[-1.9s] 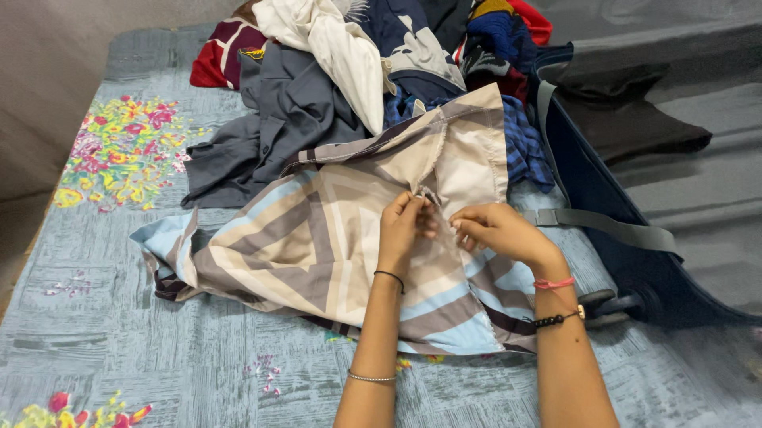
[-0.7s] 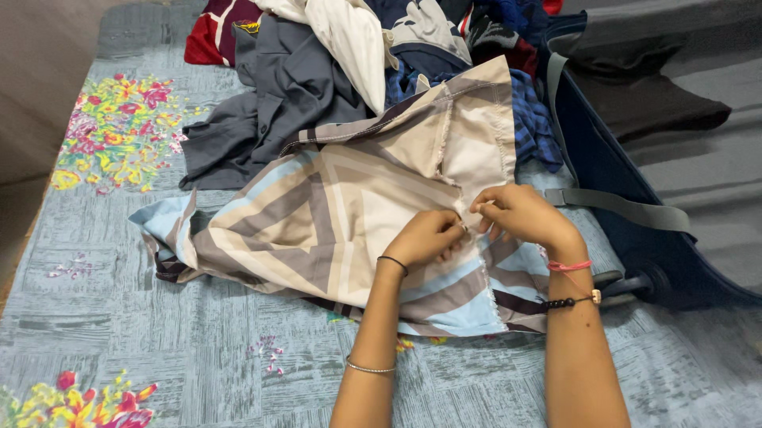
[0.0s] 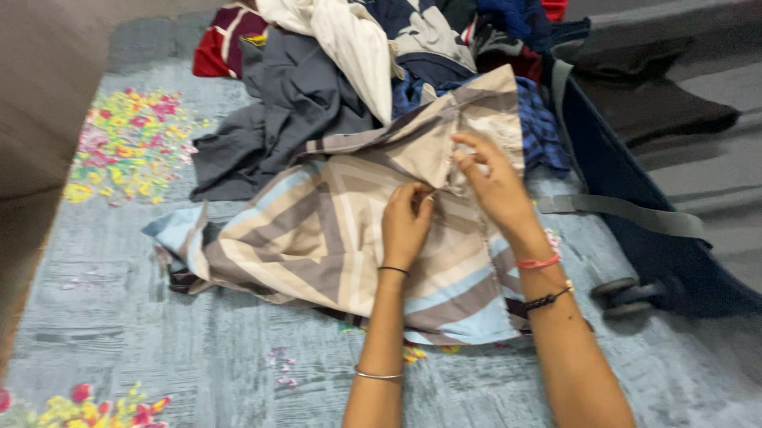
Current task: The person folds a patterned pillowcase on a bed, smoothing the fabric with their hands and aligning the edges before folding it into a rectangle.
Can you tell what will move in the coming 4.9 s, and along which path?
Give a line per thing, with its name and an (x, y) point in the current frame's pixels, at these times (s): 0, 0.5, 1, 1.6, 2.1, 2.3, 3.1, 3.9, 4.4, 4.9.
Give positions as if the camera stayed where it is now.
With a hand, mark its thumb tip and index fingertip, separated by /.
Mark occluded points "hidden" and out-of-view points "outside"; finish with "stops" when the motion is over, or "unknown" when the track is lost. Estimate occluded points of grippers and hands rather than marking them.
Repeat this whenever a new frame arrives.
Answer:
left hand: (430, 198)/(430, 191) (466, 225)/(471, 194) (483, 243)/(475, 206) (485, 242)/(478, 207) (492, 252)/(484, 214) (499, 276)/(490, 234) (509, 340)/(511, 316) (456, 341)/(467, 324) (371, 311)/(368, 306) (361, 310)/(359, 297)
right hand: (457, 158)/(454, 139) (474, 96)/(467, 97) (424, 172)/(425, 134) (475, 191)/(477, 163) (507, 210)/(518, 185) (520, 208)/(528, 184) (511, 212)/(512, 199) (454, 261)/(450, 251) (411, 341)/(423, 328) (409, 321)/(395, 302)

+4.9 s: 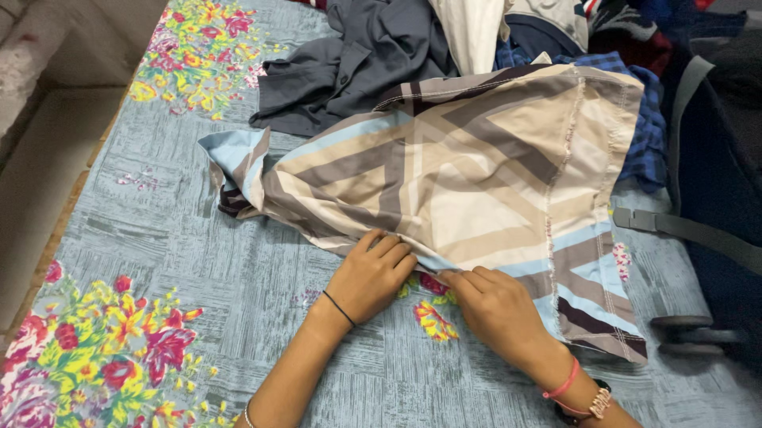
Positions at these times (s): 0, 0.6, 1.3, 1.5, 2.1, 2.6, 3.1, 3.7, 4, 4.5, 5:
geometric patterned pillowcase: (433, 183) (431, 188) (427, 189) (423, 188) (419, 188) (406, 185) (403, 186) (409, 191) (428, 191) (419, 189) (413, 189)
left hand: (408, 275)/(410, 261) (389, 279)/(383, 263) (210, 209)/(211, 197) (201, 193)/(186, 189) (183, 177)/(194, 179) (166, 172)/(191, 178) (177, 181)/(209, 194) (308, 245)/(326, 232) (334, 257)/(355, 241) (296, 251)/(303, 222) (251, 214)/(265, 194)
right hand: (455, 297)/(445, 275) (449, 310)/(442, 299) (412, 303)/(420, 289) (373, 286)/(374, 269) (250, 223)/(243, 194) (251, 200)/(250, 191) (247, 273)/(251, 273) (298, 161)/(276, 140) (329, 190)/(331, 160) (339, 126)/(342, 125) (310, 134)/(306, 111)

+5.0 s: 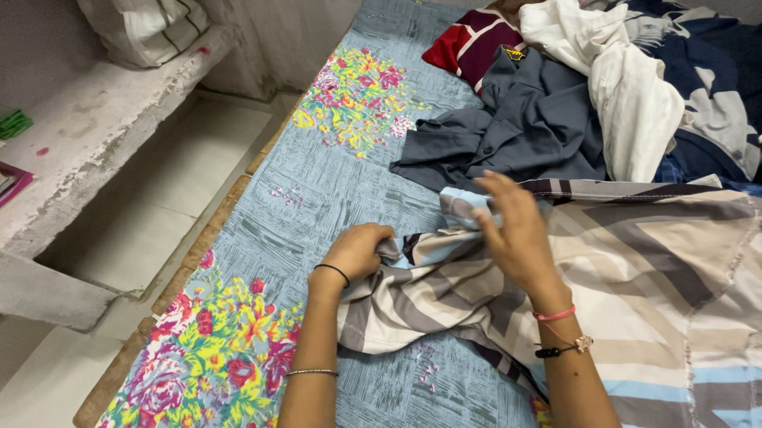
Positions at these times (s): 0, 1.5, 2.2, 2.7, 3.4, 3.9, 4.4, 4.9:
geometric patterned pillowcase: (562, 285) (511, 275) (468, 257) (423, 234) (387, 218) (412, 222) (439, 245) (445, 257)
left hand: (373, 257)/(389, 241) (325, 245)/(321, 238) (301, 250)/(296, 253) (220, 225)/(221, 229) (209, 237)/(192, 228) (227, 203)/(220, 191) (320, 232)/(303, 203) (321, 240)/(309, 209)
right hand: (482, 210)/(483, 189) (457, 233)/(462, 213) (456, 141)/(457, 139) (371, 111)/(369, 111) (302, 143)/(309, 100) (319, 180)/(314, 152) (353, 316)/(330, 282) (473, 232)/(473, 202)

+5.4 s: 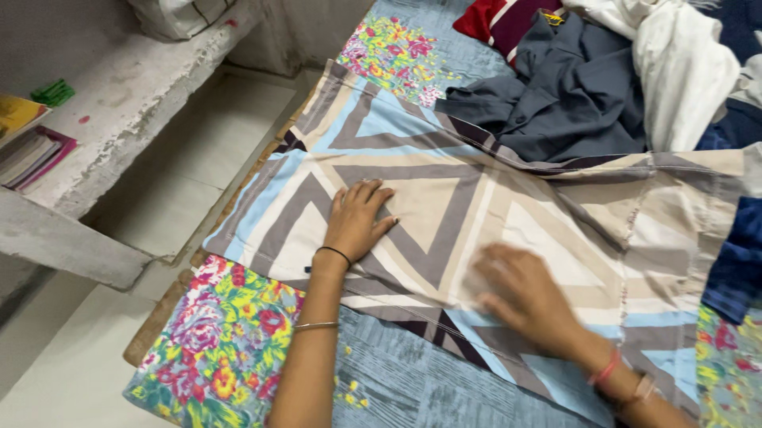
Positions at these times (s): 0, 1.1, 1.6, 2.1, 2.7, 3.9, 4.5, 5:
geometric patterned pillowcase: (467, 228) (483, 250) (473, 248) (463, 248) (458, 237) stops
left hand: (396, 220)/(390, 191) (401, 325)/(380, 298) (360, 324)/(342, 313) (497, 264)/(496, 252) (522, 201)/(509, 168) (526, 201)/(504, 162) (542, 202)/(508, 159) (550, 217)/(559, 174)
right hand: (483, 302)/(478, 262) (453, 378)/(447, 357) (449, 385)/(448, 362) (535, 323)/(530, 289) (588, 294)/(596, 265) (652, 134)/(655, 134) (550, 245)/(545, 206) (603, 214)/(632, 171)

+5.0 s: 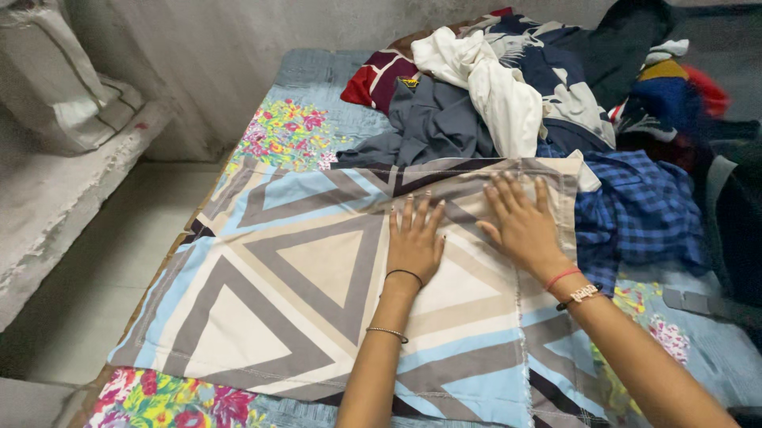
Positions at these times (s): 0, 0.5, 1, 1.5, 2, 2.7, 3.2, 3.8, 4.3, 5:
geometric patterned pillowcase: (371, 279) (369, 278) (370, 270) (373, 276) (376, 273) (374, 277) (372, 276) (377, 273) (378, 266) (363, 251)
left hand: (443, 237)/(438, 200) (452, 249)/(447, 210) (531, 331)/(528, 278) (537, 354)/(541, 307) (503, 335)/(508, 311) (412, 317)/(414, 282) (314, 277)/(301, 250) (259, 229)/(225, 218) (260, 224)/(227, 210) (253, 216)/(240, 197)
right hand: (480, 224)/(489, 185) (526, 215)/(545, 177) (566, 183)/(577, 182) (546, 236)/(555, 207) (527, 302)/(524, 277) (494, 343)/(491, 305) (403, 357)/(390, 310) (377, 327)/(365, 291) (365, 302)/(352, 271) (261, 203)/(261, 198)

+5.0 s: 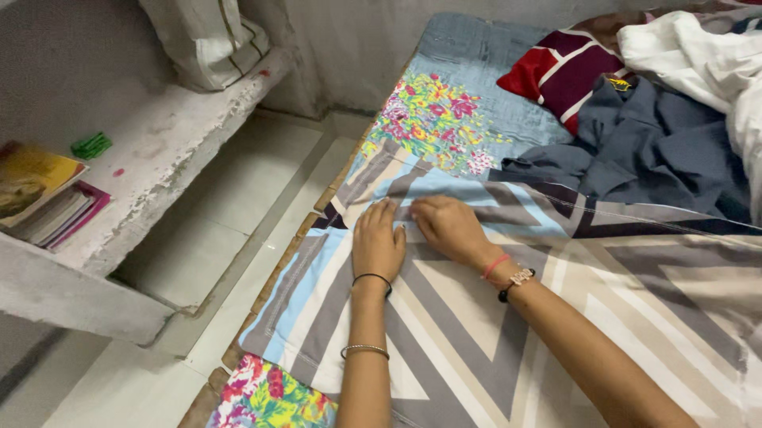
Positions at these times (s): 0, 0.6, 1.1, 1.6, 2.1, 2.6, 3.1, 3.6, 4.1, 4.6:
geometric patterned pillowcase: (536, 311) (524, 293) (522, 292) (533, 309) (541, 324) (542, 337) (538, 342) (521, 339) (527, 339) (521, 334)
left hand: (401, 228)/(392, 203) (403, 229)/(393, 202) (405, 228)/(393, 203) (398, 223)/(378, 198) (527, 278)/(533, 246) (527, 280)/(529, 243) (528, 253)/(525, 223) (556, 205)/(553, 190) (567, 219)/(577, 205) (566, 202)/(565, 197)
right hand: (416, 218)/(414, 210) (410, 137)/(410, 138) (393, 177)/(387, 144) (491, 306)/(487, 266) (511, 330)/(513, 301) (583, 286)/(592, 256) (734, 252)/(744, 226) (738, 255)/(747, 244) (749, 251)/(755, 246) (754, 247)/(755, 243)

